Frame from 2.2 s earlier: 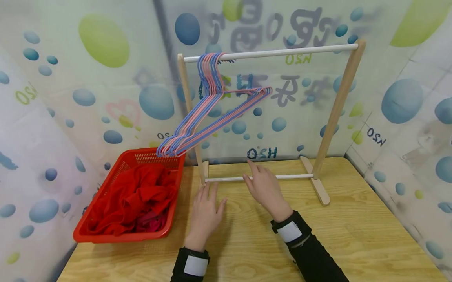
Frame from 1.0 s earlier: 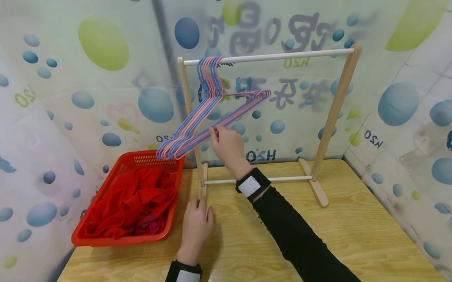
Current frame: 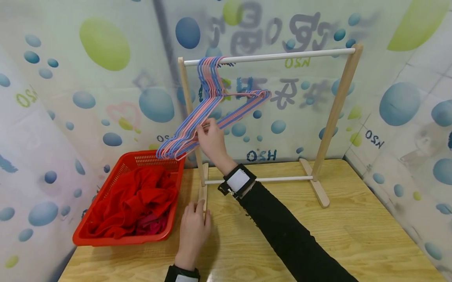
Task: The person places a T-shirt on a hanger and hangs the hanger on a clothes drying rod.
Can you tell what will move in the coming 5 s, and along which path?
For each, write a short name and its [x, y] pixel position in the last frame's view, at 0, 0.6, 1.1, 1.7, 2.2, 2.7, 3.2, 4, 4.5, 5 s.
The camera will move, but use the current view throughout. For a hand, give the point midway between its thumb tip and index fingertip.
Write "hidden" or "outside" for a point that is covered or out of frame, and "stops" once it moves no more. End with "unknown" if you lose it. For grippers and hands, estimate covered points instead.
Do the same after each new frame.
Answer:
pink wire hanger: [222, 113] [225, 110] [234, 103] [246, 110] [255, 137] [268, 157] [279, 171] [275, 179] [275, 183] [280, 191]
right hand: [205, 126] [211, 120] [222, 115] [232, 128] [246, 158] [266, 176] [284, 192] [292, 201] [298, 200] [305, 204]

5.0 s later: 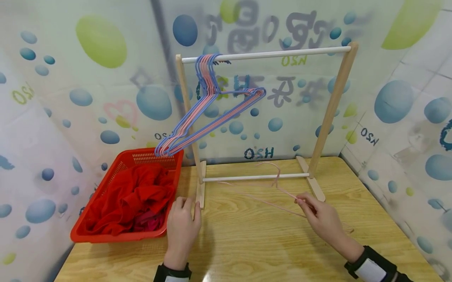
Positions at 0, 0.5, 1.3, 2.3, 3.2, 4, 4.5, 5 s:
pink wire hanger: [277, 188] [274, 194] [275, 196] [276, 196] [275, 196] [278, 195] [282, 193] [292, 189]
bright red T-shirt: [130, 199] [130, 199] [130, 199] [139, 196] [141, 195] [140, 197] [146, 198] [188, 198]
left hand: [201, 203] [189, 199] [128, 187] [133, 200] [128, 201] [118, 194] [121, 192] [164, 186]
right hand: [301, 201] [301, 204] [303, 207] [304, 209] [302, 207] [304, 206] [308, 205] [316, 203]

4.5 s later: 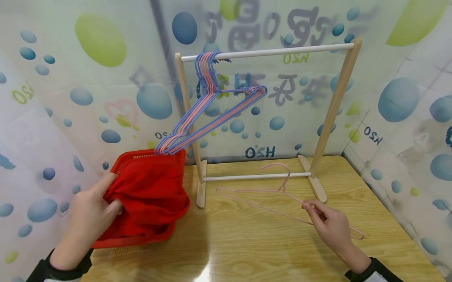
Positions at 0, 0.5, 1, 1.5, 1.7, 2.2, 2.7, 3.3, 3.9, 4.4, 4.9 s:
pink wire hanger: [283, 193] [293, 188] [301, 184] [300, 180] [299, 179] [300, 178] [299, 178] [305, 177] [307, 177] stops
bright red T-shirt: [145, 197] [187, 198] [227, 214] [237, 219] [242, 217] [248, 217] [244, 220] [245, 220] [245, 218] [234, 211] [237, 214]
left hand: [121, 192] [163, 186] [207, 194] [225, 198] [231, 193] [240, 209] [223, 246] [224, 247] [215, 199] [203, 174] [207, 177]
right hand: [309, 205] [317, 203] [328, 201] [327, 199] [326, 198] [326, 197] [325, 197] [330, 194] [334, 194] stops

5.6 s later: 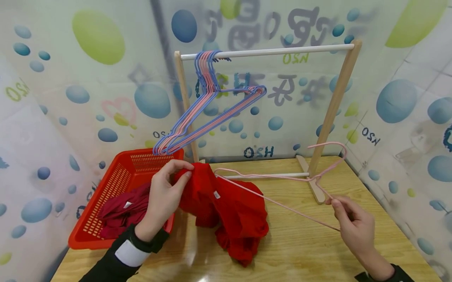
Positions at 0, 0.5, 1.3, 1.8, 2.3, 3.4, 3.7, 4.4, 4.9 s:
pink wire hanger: [310, 181] [316, 182] [306, 189] [301, 189] [299, 187] [292, 193] [291, 193] [284, 192] [282, 191]
bright red T-shirt: [230, 210] [225, 212] [225, 215] [226, 216] [225, 216] [228, 219] stops
left hand: [197, 170] [199, 172] [204, 173] [205, 176] [205, 178] [215, 187] [218, 188] [225, 191] [227, 191]
right hand: [337, 200] [343, 201] [330, 208] [325, 208] [324, 206] [321, 211] [318, 210] [314, 211] [311, 209]

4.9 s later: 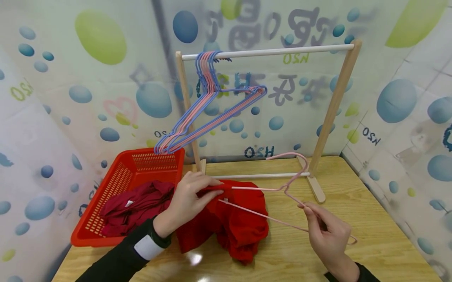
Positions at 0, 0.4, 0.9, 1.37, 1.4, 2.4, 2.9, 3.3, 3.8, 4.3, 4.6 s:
pink wire hanger: [282, 190] [276, 191] [268, 189] [262, 188] [262, 188] [253, 186] [253, 185] [251, 184] [239, 167] [221, 157] [217, 155]
bright red T-shirt: [230, 218] [231, 218] [231, 217] [232, 218] [232, 218] [233, 220] [234, 220] [235, 221] [231, 212] [234, 207] [238, 201]
left hand: [227, 189] [229, 189] [233, 189] [233, 190] [233, 189] [239, 190] [243, 190] [240, 187] [230, 176] [217, 169] [212, 166]
right hand: [310, 208] [306, 209] [297, 205] [292, 203] [292, 203] [284, 201] [283, 200] [282, 214] [253, 222] [277, 207] [289, 193]

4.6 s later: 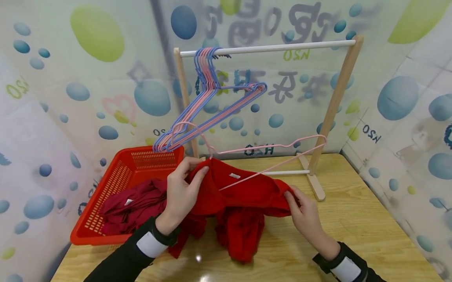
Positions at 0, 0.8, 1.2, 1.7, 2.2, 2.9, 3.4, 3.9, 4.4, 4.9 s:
pink wire hanger: [216, 154] [210, 152] [216, 158] [219, 166] [223, 172] [232, 174] stops
bright red T-shirt: [237, 200] [251, 200] [255, 200] [259, 201] [260, 203] [256, 211] [255, 212] [252, 214] stops
left hand: [212, 165] [211, 166] [212, 172] [214, 179] [219, 183] [227, 185] [227, 183] stops
right hand: [289, 191] [320, 151] [330, 150] [341, 153] [340, 156] [325, 172] [321, 178] [315, 182] [308, 181] [301, 180]

